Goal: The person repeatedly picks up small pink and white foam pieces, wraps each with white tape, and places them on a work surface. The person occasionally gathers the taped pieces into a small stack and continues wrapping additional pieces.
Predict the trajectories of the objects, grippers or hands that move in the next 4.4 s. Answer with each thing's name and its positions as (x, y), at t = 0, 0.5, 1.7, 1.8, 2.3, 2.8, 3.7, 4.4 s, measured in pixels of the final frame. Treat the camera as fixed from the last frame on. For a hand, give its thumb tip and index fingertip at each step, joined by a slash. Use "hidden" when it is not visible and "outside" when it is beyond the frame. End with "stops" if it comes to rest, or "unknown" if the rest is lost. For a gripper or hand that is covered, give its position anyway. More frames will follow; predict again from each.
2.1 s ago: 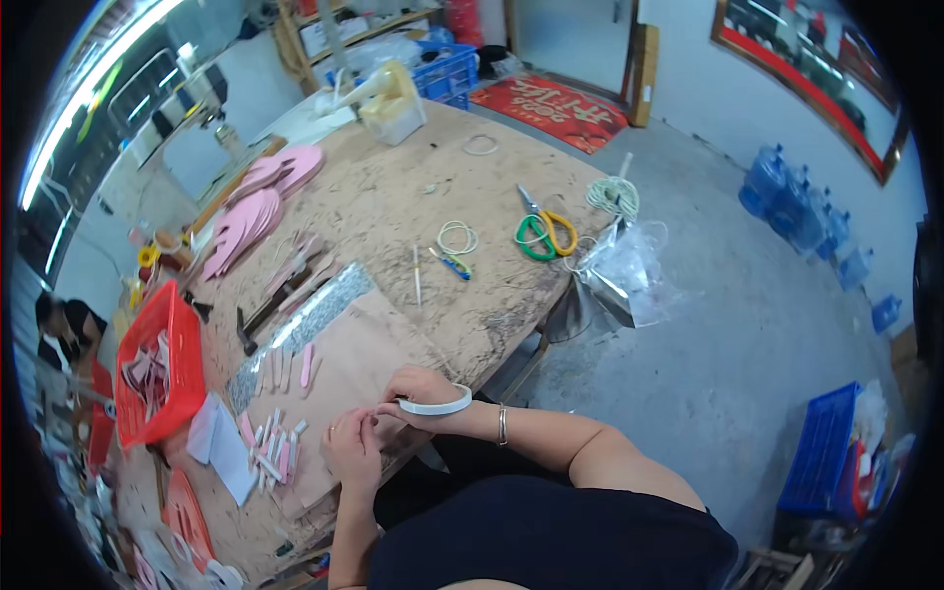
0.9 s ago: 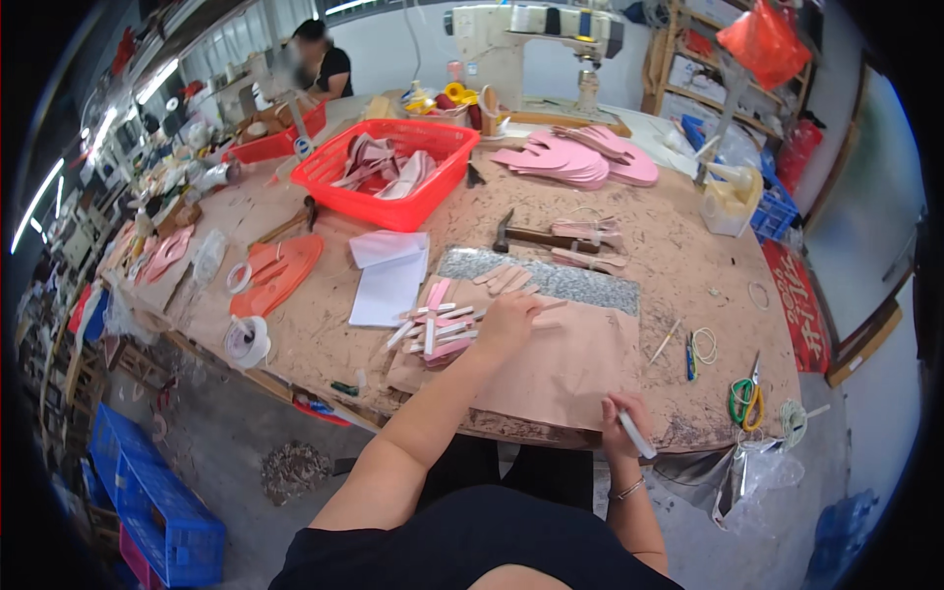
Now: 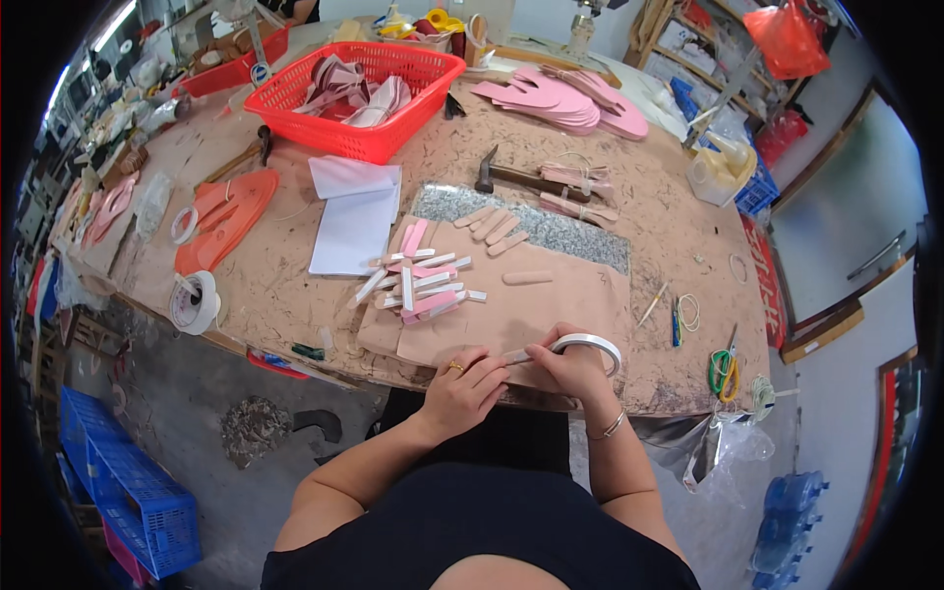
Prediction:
white tape roll: (586, 354) (583, 365) (606, 377) (606, 382) (600, 391) (618, 369) (585, 363) (604, 355)
pink foam strip: (509, 358) (510, 357) (542, 347) (534, 350) (411, 256) hidden hidden hidden
pink foam strip: (527, 277) (527, 277) (527, 277) (527, 277) (527, 277) (532, 350) (527, 344) (537, 345)
left hand: (501, 386)/(505, 371) (512, 394)/(515, 362) (533, 355)/(537, 341) (527, 352)/(534, 345) (453, 274)/(459, 262) (509, 354)/(520, 342) (514, 392)/(520, 353) (516, 391)/(518, 352)
right hand: (528, 350)/(542, 353) (530, 353)/(544, 351) (557, 351)/(573, 338) (554, 358)/(570, 347) (574, 354)/(579, 355) (581, 341)/(597, 329) (547, 341)/(561, 319) (567, 333)/(578, 335)

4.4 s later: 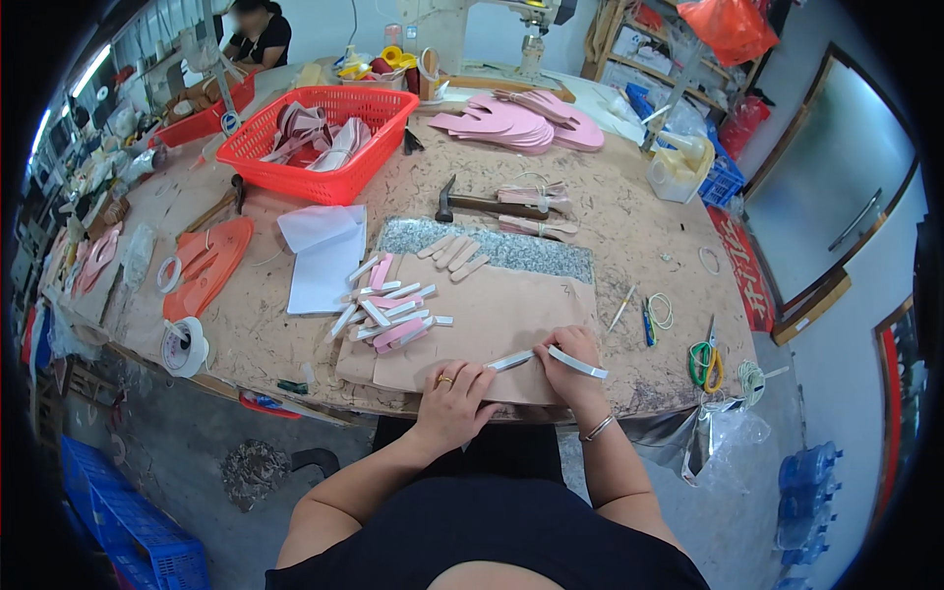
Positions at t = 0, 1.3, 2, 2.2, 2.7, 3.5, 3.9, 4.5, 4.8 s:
white tape roll: (577, 363) (572, 379) (508, 369) (501, 367) (494, 362) (524, 326) (577, 377) (556, 391) (552, 394)
pink foam strip: (509, 361) (508, 348) (443, 342) (431, 336) (432, 339) (439, 334) stops
left hand: (494, 407)/(490, 370) (500, 353)/(505, 333) (433, 353)/(440, 341) (428, 351)/(429, 337) (425, 352)/(425, 338) (458, 364)/(471, 349) (472, 386)/(477, 370) (475, 404)/(481, 386) (481, 409)/(485, 385)
right hand: (538, 347)/(549, 347) (520, 355)/(537, 343) (449, 351)/(465, 336) (439, 348)/(453, 333) (438, 343)/(451, 331) (479, 309)/(491, 294) (526, 358)/(530, 362) (504, 373)/(513, 378) (504, 373)/(513, 378)

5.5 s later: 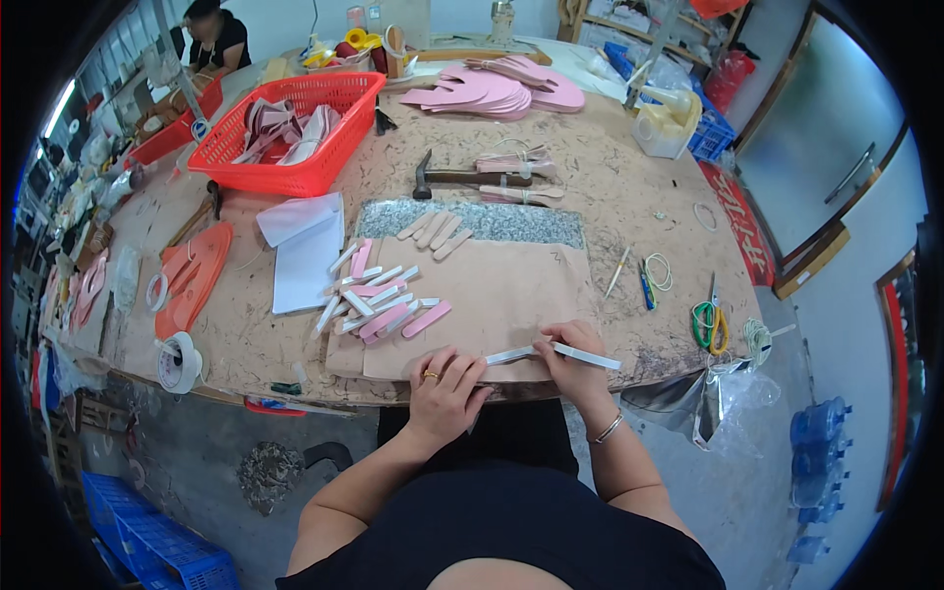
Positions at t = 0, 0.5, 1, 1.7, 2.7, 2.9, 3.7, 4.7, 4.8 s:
white tape roll: (586, 355) (578, 371) (541, 401) (589, 346) (563, 343) (563, 343) (575, 350) (572, 429) (579, 431)
pink foam strip: (507, 355) (512, 348) (366, 310) hidden hidden hidden hidden hidden hidden
pink foam strip: hidden hidden hidden (418, 218) (483, 350) (485, 350) (502, 343) (384, 319) (384, 319)
left hand: (486, 390)/(482, 363) (505, 357)/(508, 343) (407, 311)/(414, 306) (428, 231)/(427, 224) (477, 385)/(476, 366) (481, 388)/(478, 357) (487, 388)/(482, 351) (484, 335)/(490, 337) (482, 330)/(485, 326)
right hand: (539, 345)/(547, 334) (526, 353)/(534, 347) (490, 386)/(491, 384) (550, 319)/(558, 321) (501, 336)/(519, 343) (501, 336)/(519, 342) (530, 334)/(538, 329) (518, 402)/(518, 403) (529, 392)/(529, 394)

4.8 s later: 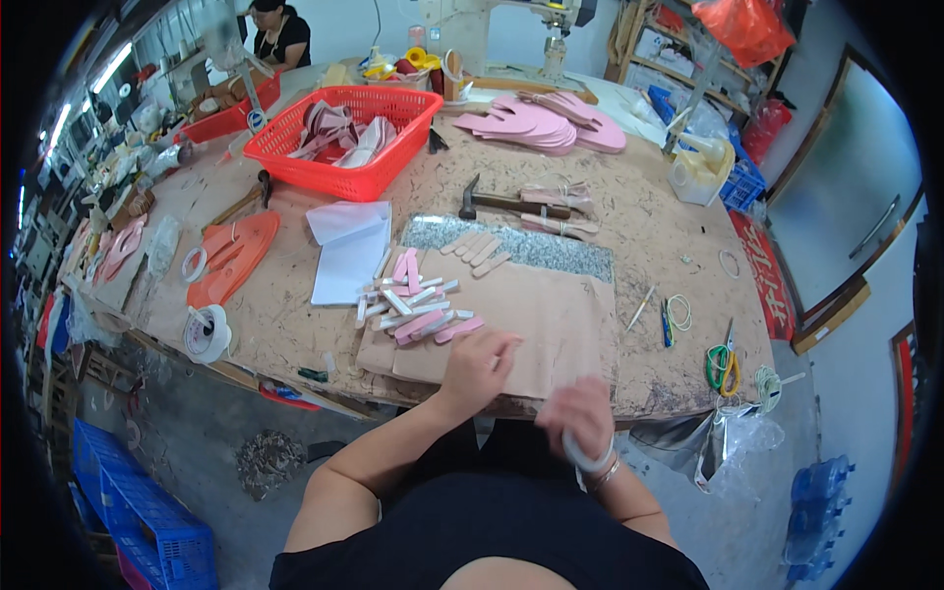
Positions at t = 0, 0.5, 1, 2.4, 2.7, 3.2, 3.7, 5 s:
white tape roll: (588, 447) (576, 386) (558, 384) (589, 380) (578, 391) (589, 387) (602, 378) (591, 372)
pink foam strip: hidden (512, 376) (503, 375) (507, 370) (506, 368) (409, 259) hidden hidden
pink foam strip: hidden hidden hidden hidden hidden hidden (512, 290) (523, 364)
left hand: (509, 345)/(513, 341) (493, 399)/(494, 373) (494, 402)/(498, 375) (508, 381)/(503, 356) (510, 366)/(512, 363) (455, 275)/(459, 266) (505, 288)/(505, 283) (496, 254)/(493, 251)
right hand: (546, 406)/(546, 406) (533, 367)/(535, 367) (516, 367)/(521, 369) (539, 362)/(547, 350) (532, 378)/(537, 369) (559, 354)/(562, 349) (568, 348)/(578, 341) (545, 362)/(554, 341)

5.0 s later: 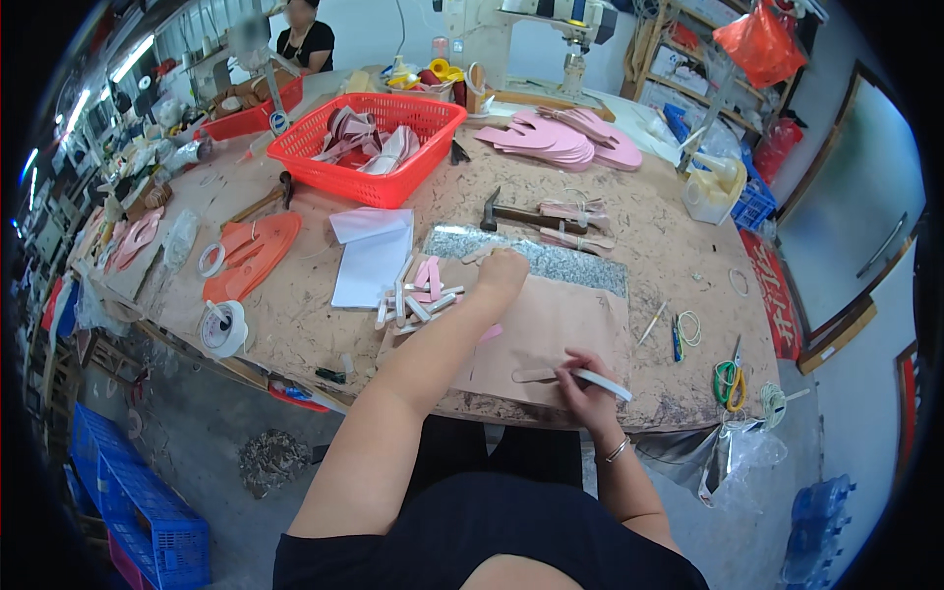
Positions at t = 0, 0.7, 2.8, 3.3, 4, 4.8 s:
white tape roll: (602, 383) (597, 341) (596, 383) (579, 414) (596, 396) (595, 398)
pink foam strip: (510, 260) (544, 321) stops
pink foam strip: hidden hidden hidden hidden (479, 246) (531, 369)
left hand: (510, 267)/(507, 264) (516, 383)/(527, 368) (521, 412)/(523, 384) (515, 369)/(517, 368) (478, 256)/(470, 251) (506, 389)/(519, 376)
right hand: (558, 373)/(566, 352) (558, 325)/(565, 311) (559, 368)/(572, 367) (538, 396)/(540, 389) (569, 363)/(573, 355) (554, 377)/(559, 376)

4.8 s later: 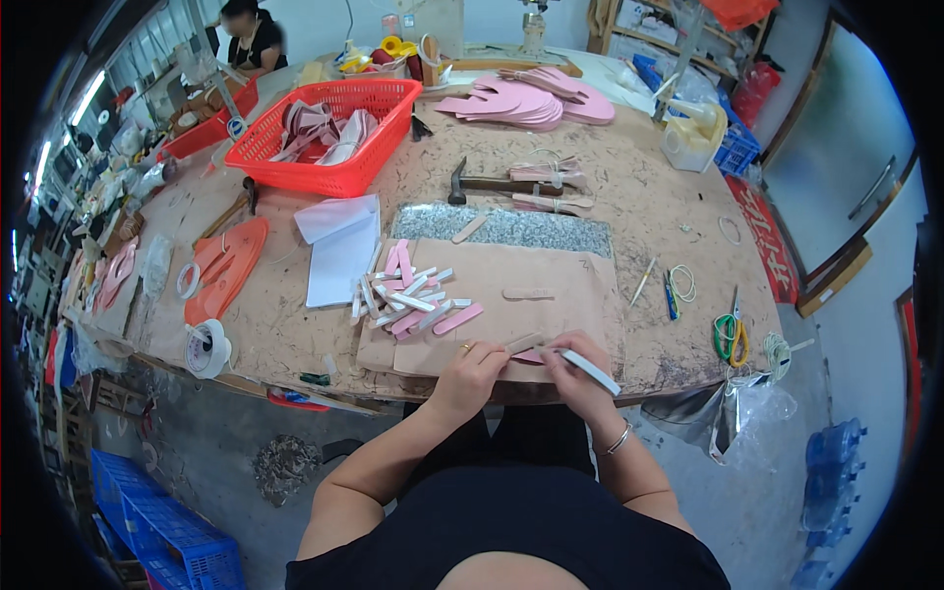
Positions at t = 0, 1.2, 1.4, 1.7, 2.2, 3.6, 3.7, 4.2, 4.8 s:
white tape roll: (590, 370) (557, 360) (564, 383) (601, 329) (598, 334) (627, 361) (629, 361) (587, 378) (584, 374)
left hand: (496, 369)/(507, 354) (510, 391)/(504, 357) (511, 390)/(503, 357) (508, 391)/(502, 356) (506, 391)/(501, 358) (519, 358)/(524, 343) (519, 364)/(526, 349) (509, 392)/(515, 370) (513, 397)/(516, 371)
right hand: (544, 352)/(550, 350) (516, 353)/(521, 349) (517, 361)/(526, 349) (545, 337)/(554, 316) (552, 330)/(559, 321) (584, 331)/(595, 322) (584, 332)/(595, 323) (536, 358)/(545, 350) (532, 357)/(541, 350)

